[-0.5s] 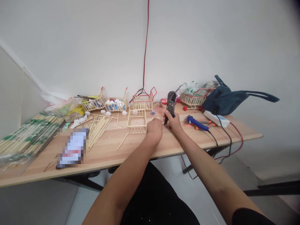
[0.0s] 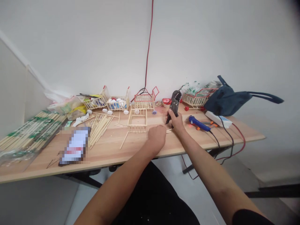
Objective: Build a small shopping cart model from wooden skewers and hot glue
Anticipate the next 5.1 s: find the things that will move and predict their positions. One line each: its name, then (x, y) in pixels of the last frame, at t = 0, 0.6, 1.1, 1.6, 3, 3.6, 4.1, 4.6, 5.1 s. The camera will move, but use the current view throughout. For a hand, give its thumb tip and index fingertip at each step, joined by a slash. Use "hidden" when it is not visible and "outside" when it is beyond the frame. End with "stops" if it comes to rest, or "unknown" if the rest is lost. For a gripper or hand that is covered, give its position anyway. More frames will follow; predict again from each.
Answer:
black cutting pliers: (174, 106) (163, 114) (150, 119) (131, 151) (166, 107) stops
short wooden skewer piece: hidden (143, 131) (133, 138) (115, 142) (105, 135) (105, 135) (122, 137) (119, 138) (116, 139)
wooden skewer: hidden (142, 131) (129, 140) (107, 145) (102, 136) (102, 136) (119, 139) (115, 141) (115, 141)
short wooden skewer offcut: (169, 130) (153, 127) (143, 138) (123, 138) (110, 136) (111, 136) hidden hidden hidden
left hand: (159, 131)/(162, 132) (153, 137)/(150, 138) (144, 137)/(141, 144) (129, 144)/(126, 147) (112, 134)/(116, 136) (113, 134)/(116, 135) (125, 140)/(122, 141) (121, 137)/(122, 138) (115, 138)/(117, 135)
right hand: (168, 109)/(167, 115) (157, 121)/(154, 123) (143, 129)/(145, 130) (141, 147)/(134, 144) (160, 114)/(161, 116) stops

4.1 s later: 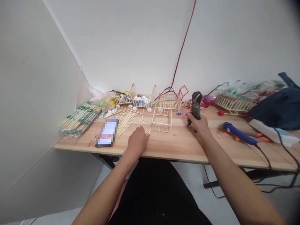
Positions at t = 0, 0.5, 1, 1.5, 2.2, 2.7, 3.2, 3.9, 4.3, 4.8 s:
black cutting pliers: (195, 108) (196, 108) (197, 107) (196, 106) (202, 108) stops
wooden skewer: hidden hidden hidden hidden hidden hidden (129, 116) (134, 124) (141, 126) (140, 123)
left hand: (148, 135)/(146, 135) (144, 132)/(145, 133) (139, 132)/(141, 129) (134, 130)/(137, 127) (125, 126)/(129, 124) (127, 125)/(128, 125) (127, 125)/(129, 124) (137, 129)/(134, 129) (139, 131)/(139, 133) (136, 130)/(137, 131)

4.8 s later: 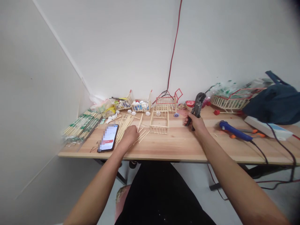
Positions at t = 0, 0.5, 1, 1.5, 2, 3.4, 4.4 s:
black cutting pliers: (196, 109) (197, 109) (196, 109) (197, 106) (179, 145) (179, 153) (186, 144)
short wooden skewer piece: (140, 134) (132, 130) (131, 131) (131, 133) (152, 156) (158, 165) (169, 152)
wooden skewer: (139, 126) (128, 121) (127, 123) (125, 123) (153, 142) (164, 151) (174, 143)
left hand: (136, 134)/(136, 135) (135, 127)/(132, 129) (133, 133)/(134, 135) (135, 134)/(134, 136) (158, 159)/(158, 160) (165, 169)/(168, 170) (174, 155)/(174, 156)
right hand: (186, 112)/(188, 116) (186, 112)/(188, 116) (186, 112)/(188, 116) (186, 111)/(188, 116) (183, 148)/(190, 162) (182, 161)/(189, 168) (188, 149)/(206, 156)

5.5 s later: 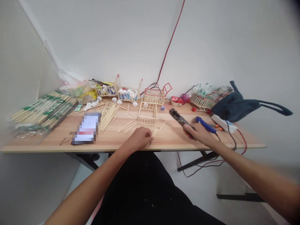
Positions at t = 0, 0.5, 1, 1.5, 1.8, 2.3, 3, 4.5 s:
black cutting pliers: (182, 122) (184, 107) stops
short wooden skewer piece: (152, 136) (158, 129) (163, 124) (135, 124) (135, 126) hidden hidden (119, 108)
wooden skewer: (155, 134) (159, 129) (163, 125) (136, 125) (136, 127) (126, 124) stops
wooden skewer: hidden hidden hidden hidden hidden hidden (116, 111) (123, 116)
left hand: (153, 139)/(151, 142) (164, 124)/(165, 125) (160, 131)/(162, 131) (139, 129)/(138, 131) (139, 131)/(138, 135) (126, 124)/(121, 129) (116, 120)/(115, 125) (127, 117)/(125, 115)
right hand: (182, 125)/(188, 135) (185, 106)/(179, 115) stops

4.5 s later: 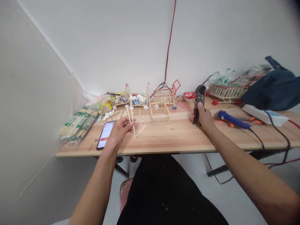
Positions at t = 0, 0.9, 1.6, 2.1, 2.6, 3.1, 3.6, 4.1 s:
black cutting pliers: (199, 104) (200, 104) (168, 117) (174, 121) (169, 121) (162, 124) (163, 124) (167, 121)
short wooden skewer piece: (129, 115) hidden (157, 130) (156, 128) (156, 131) (154, 130) (153, 129) (152, 128)
wooden skewer: (133, 122) (161, 122) (161, 116) (159, 118) (158, 122) (151, 122) (151, 122) (150, 120)
left hand: (136, 122)/(135, 121) (160, 133)/(162, 136) (159, 133)/(161, 139) (157, 132)/(161, 137) (159, 133)/(163, 136) (155, 135)/(155, 141) (156, 134)/(158, 138) (155, 135)/(157, 139)
right hand: (199, 102)/(194, 112) (195, 103)/(195, 113) (158, 126)/(163, 131) (163, 127)/(163, 126) (159, 130)/(158, 124) (154, 135)/(153, 129) (156, 134)/(154, 130) (160, 130)/(158, 128)

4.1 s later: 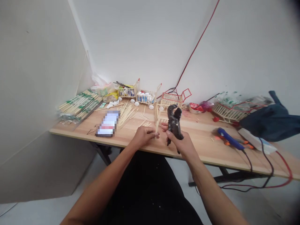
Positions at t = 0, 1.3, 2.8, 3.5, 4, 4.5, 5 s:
black cutting pliers: (174, 124) (175, 144) (175, 142) (180, 142) stops
short wooden skewer piece: (157, 127) (158, 148) (161, 142) (166, 144) stops
wooden skewer: (157, 119) (165, 137) (167, 133) (171, 138) stops
left hand: (159, 134)/(159, 138) (163, 152)/(160, 158) (157, 148)/(158, 154) (164, 148)/(165, 153) stops
right hand: (166, 131)/(163, 129) (178, 147)/(187, 160) (175, 144)/(189, 157) (182, 146)/(196, 159) stops

